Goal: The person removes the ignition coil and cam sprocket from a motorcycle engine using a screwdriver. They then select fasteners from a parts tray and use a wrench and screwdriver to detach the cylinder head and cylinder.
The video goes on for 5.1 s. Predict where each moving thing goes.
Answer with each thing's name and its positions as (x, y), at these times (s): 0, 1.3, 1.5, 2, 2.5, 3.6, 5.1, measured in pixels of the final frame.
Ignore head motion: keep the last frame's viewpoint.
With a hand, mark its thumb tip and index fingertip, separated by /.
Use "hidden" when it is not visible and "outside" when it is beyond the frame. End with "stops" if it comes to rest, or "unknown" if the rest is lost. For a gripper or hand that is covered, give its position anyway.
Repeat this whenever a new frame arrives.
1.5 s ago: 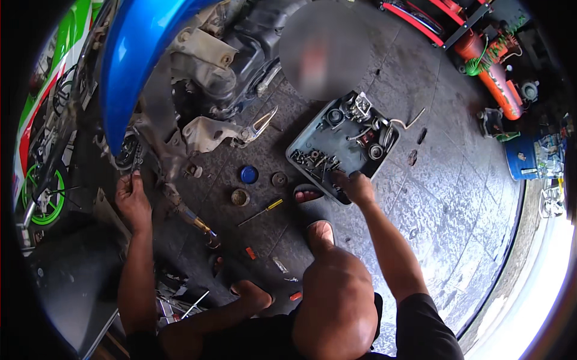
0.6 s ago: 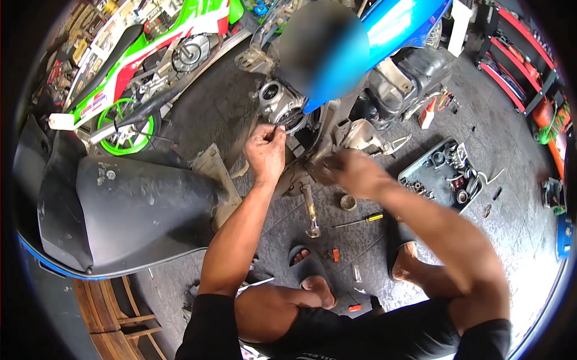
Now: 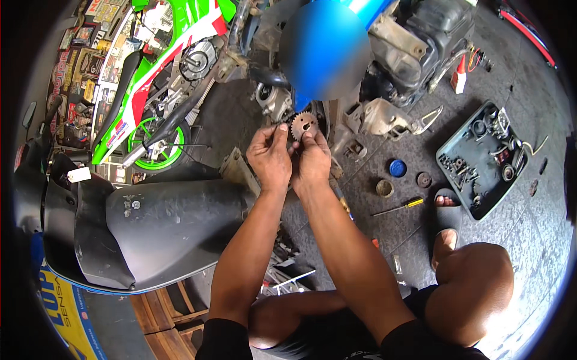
round toothed metal cam sprocket: (304, 126) (298, 114) (296, 113) (298, 112) (296, 112) (296, 111) (290, 111)
yellow-handled screwdriver: (400, 207) (400, 207) (400, 207) (400, 207) (400, 207) (395, 233) (314, 157)
left hand: (282, 123)/(283, 128) (288, 127)/(289, 131) (285, 126)/(287, 131) (294, 123)/(283, 128) (298, 113)/(253, 94) (301, 108)/(261, 92) (296, 105)/(257, 95)
right hand: (306, 130)/(304, 121) (306, 125)/(307, 121) (303, 124)/(305, 121) (303, 122)/(307, 121) (299, 122)/(301, 120) (405, 228)/(404, 225) (327, 169)/(322, 169)

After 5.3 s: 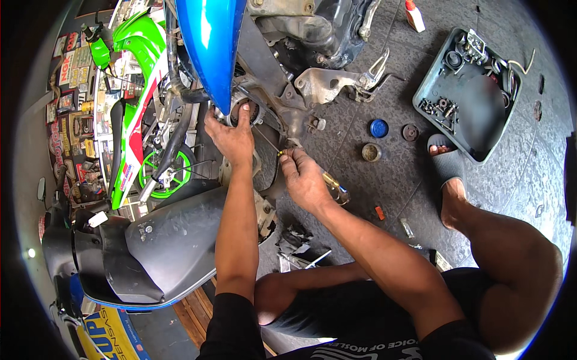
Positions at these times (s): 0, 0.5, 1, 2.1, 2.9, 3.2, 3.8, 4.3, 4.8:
yellow-handled screwdriver: (275, 148) (277, 133) (280, 130) (277, 126) (280, 123) (280, 124) (278, 131) (277, 135) (286, 135)
left hand: (247, 106)/(213, 109) (248, 107)/(215, 108) (246, 112)/(212, 106) (246, 118)/(211, 107) (242, 113)/(215, 108) stops
right hand: (286, 157)/(284, 157) (284, 142)/(292, 141) (290, 138)/(298, 137) (289, 136)/(290, 130) (290, 135)/(293, 127) (290, 135)/(295, 131) (288, 143)/(291, 144) (286, 144)/(289, 144) (298, 145)/(299, 148)

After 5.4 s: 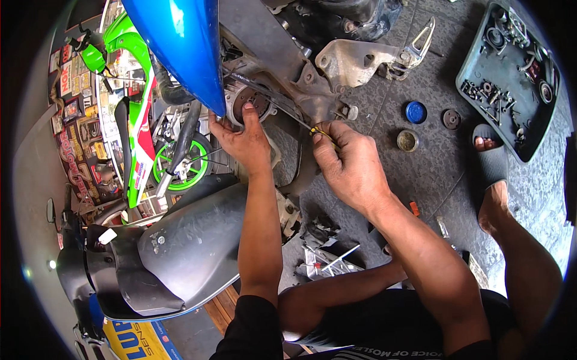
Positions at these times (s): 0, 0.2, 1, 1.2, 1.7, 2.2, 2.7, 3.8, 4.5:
yellow-handled screwdriver: (307, 126) (308, 126) (305, 122) (303, 122) (302, 118) (308, 125) (309, 132) (291, 134) (279, 139)
left hand: (248, 102)/(217, 105) (249, 103)/(215, 106) (252, 98)/(216, 105) (252, 97)/(216, 104) (250, 96)/(215, 104) (251, 95)/(215, 105) (254, 95)/(212, 105) (268, 113)/(221, 109) (254, 97)/(221, 106)
right hand: (319, 139)/(322, 137) (319, 138)/(321, 136) (311, 131)/(317, 130) (311, 130)/(315, 131) (309, 125)/(312, 126) (314, 133)/(321, 131) (316, 141)/(324, 140) (300, 144)/(311, 143) (294, 152)/(298, 137)

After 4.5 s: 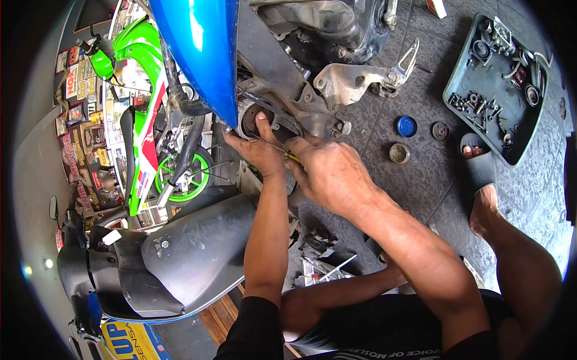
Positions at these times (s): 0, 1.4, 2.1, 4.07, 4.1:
yellow-handled screwdriver: (282, 151) (286, 144) (300, 151) (282, 156) (281, 156)
right hand: (295, 163)/(299, 150) (292, 153)/(286, 148) (306, 160)/(305, 155) (285, 161)/(282, 165) (285, 162)/(282, 165)

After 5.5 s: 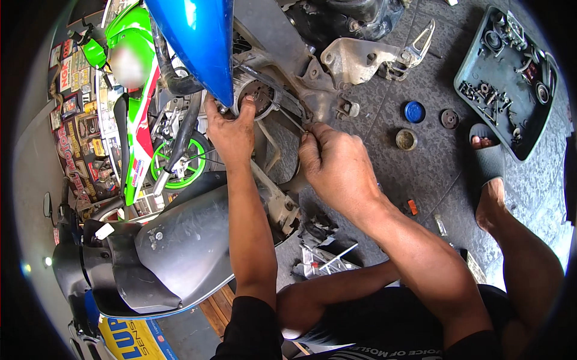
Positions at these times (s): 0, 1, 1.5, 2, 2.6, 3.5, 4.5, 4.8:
yellow-handled screwdriver: (300, 128) (288, 133) (304, 129) (307, 129) (361, 126) (456, 130) (479, 131) (478, 132)
left hand: (249, 97)/(218, 89) (251, 95)/(226, 89) (252, 94)/(218, 87) (254, 95)/(220, 88) (261, 122)/(219, 109) (220, 122)/(201, 108) (224, 116)/(210, 101) (225, 114)/(213, 98)
right hand: (307, 138)/(311, 143) (294, 142)/(295, 143) (312, 143)/(315, 145) (316, 142)/(319, 144) (380, 134)/(372, 134) (475, 141)/(459, 137) (493, 140)/(479, 143) (490, 141)/(476, 144)

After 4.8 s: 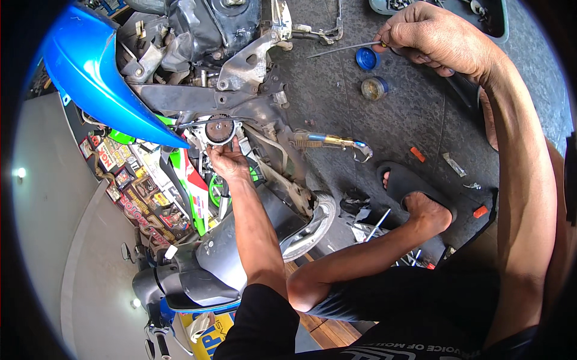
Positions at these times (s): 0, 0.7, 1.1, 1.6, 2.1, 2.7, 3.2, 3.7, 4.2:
yellow-handled screwdriver: (372, 43) (372, 51) (368, 59) (283, 42) (77, 132) (135, 108) (139, 100) (142, 93) (139, 85)
left hand: (218, 144)/(209, 136) (222, 144)/(209, 137) (219, 145)/(209, 136) (227, 125)/(202, 143) (237, 121)/(208, 142) (248, 119)/(213, 138) (246, 120)/(219, 135) (238, 119)/(209, 135) (231, 125)/(204, 136)
right hand: (393, 40)/(387, 56) (392, 49)/(386, 56) (389, 52)/(383, 52) (289, 24)/(291, 20) (66, 150)/(68, 138) (125, 111)/(128, 106) (125, 106)/(125, 96) (128, 98)/(128, 92) (131, 87)/(120, 94)

